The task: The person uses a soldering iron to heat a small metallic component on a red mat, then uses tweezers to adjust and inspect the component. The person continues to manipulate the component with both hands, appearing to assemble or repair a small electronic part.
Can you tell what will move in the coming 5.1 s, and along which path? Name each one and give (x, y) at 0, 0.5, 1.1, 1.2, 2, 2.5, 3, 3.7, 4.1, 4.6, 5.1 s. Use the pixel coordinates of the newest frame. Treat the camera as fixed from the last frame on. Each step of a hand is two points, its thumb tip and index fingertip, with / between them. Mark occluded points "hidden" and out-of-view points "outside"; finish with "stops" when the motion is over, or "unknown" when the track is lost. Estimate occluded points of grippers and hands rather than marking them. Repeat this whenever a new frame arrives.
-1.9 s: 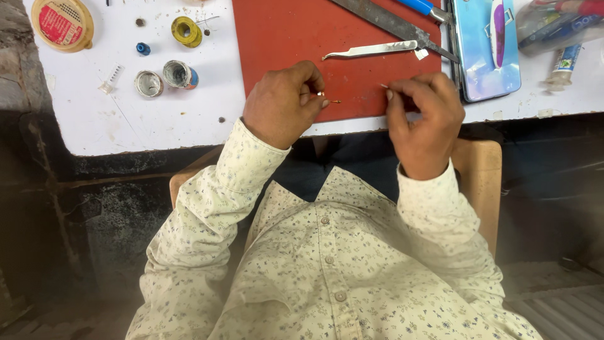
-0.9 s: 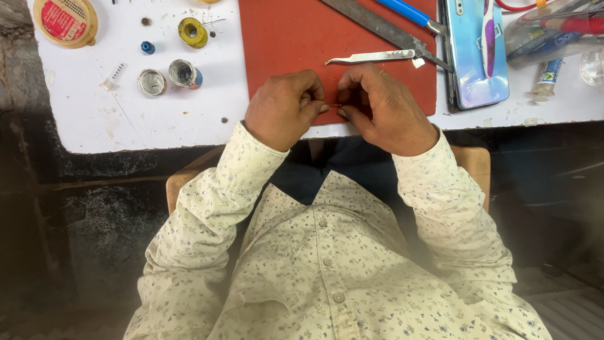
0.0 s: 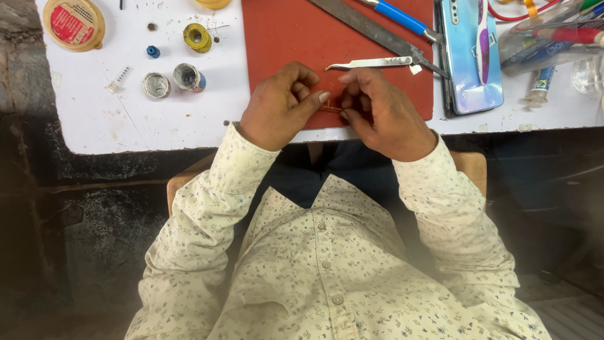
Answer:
small flex cable with metal connector: (329, 108) (350, 111) (336, 97) (336, 95) (339, 98) (342, 98) stops
left hand: (325, 95)/(311, 84) (351, 111)/(346, 118) (344, 99)/(339, 107) (344, 98)/(340, 106) (346, 100)/(342, 109) (348, 102)/(345, 110) (349, 102)/(346, 112) (347, 106)/(344, 109) (346, 103)/(343, 110) (349, 108)/(346, 111) (348, 109)/(346, 112)
right hand: (350, 112)/(344, 80) (370, 122)/(368, 80) (374, 105)/(383, 83) (371, 108)/(374, 97) (367, 101)/(367, 85) (368, 103)/(377, 79) (368, 105)/(381, 74) (366, 104)/(381, 75) (368, 104)/(375, 83) (364, 112)/(365, 100) (364, 112)/(363, 103)

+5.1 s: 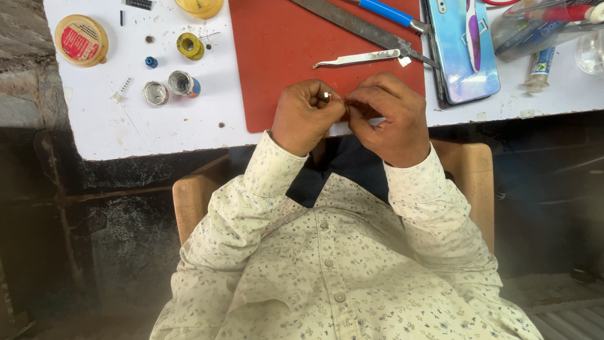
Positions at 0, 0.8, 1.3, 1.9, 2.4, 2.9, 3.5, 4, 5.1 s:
right hand: (353, 106)/(350, 97) (351, 105)/(348, 101) (360, 101)/(359, 92) (359, 102)/(363, 78) (358, 103)/(369, 75) (358, 102)/(369, 76) (357, 102)/(369, 75) (356, 99)/(369, 73) (355, 106)/(354, 93)

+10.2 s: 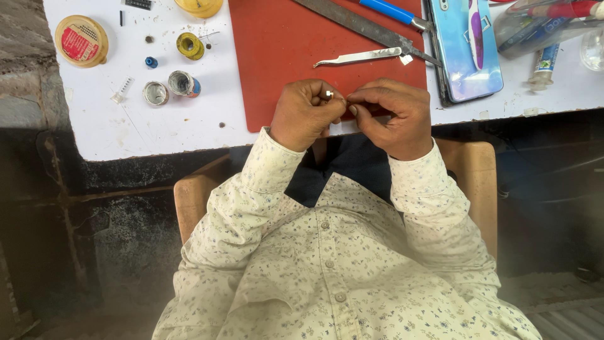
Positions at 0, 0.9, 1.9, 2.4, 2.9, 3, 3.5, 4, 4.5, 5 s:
right hand: (356, 105)/(351, 97) (357, 102)/(351, 99) (364, 99)/(362, 89) (360, 101)/(358, 91) (354, 97)/(367, 74) (354, 96)/(368, 74) (357, 96)/(374, 73) (358, 97)/(375, 70) (357, 95)/(374, 70) (354, 101)/(375, 76)

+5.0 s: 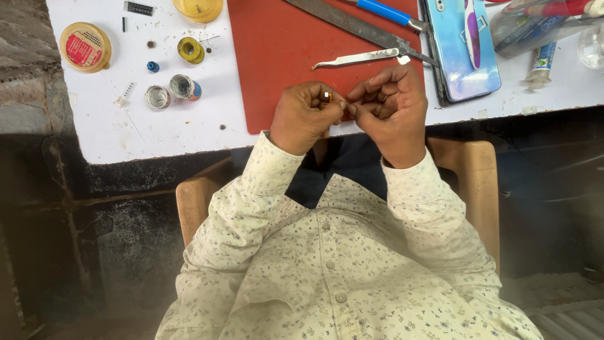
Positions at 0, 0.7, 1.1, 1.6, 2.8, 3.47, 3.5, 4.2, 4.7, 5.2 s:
right hand: (355, 106)/(375, 82) (355, 106)/(379, 85) (354, 105)/(380, 85) (354, 105)/(380, 86) (353, 106)/(379, 88) (366, 97)/(390, 81) (366, 96)/(390, 81) (347, 107)/(369, 86) (349, 106)/(368, 85) (354, 100)/(377, 68)

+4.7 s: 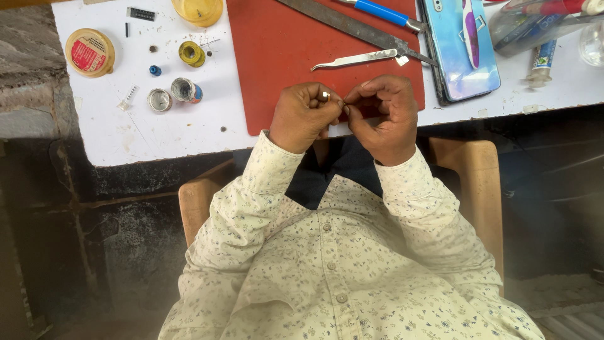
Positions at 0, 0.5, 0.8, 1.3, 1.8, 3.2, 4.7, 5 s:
right hand: (349, 106)/(369, 86) (355, 101)/(378, 69) (357, 105)/(372, 66) (356, 104)/(370, 65) (355, 101)/(372, 65) (349, 101)/(371, 79) stops

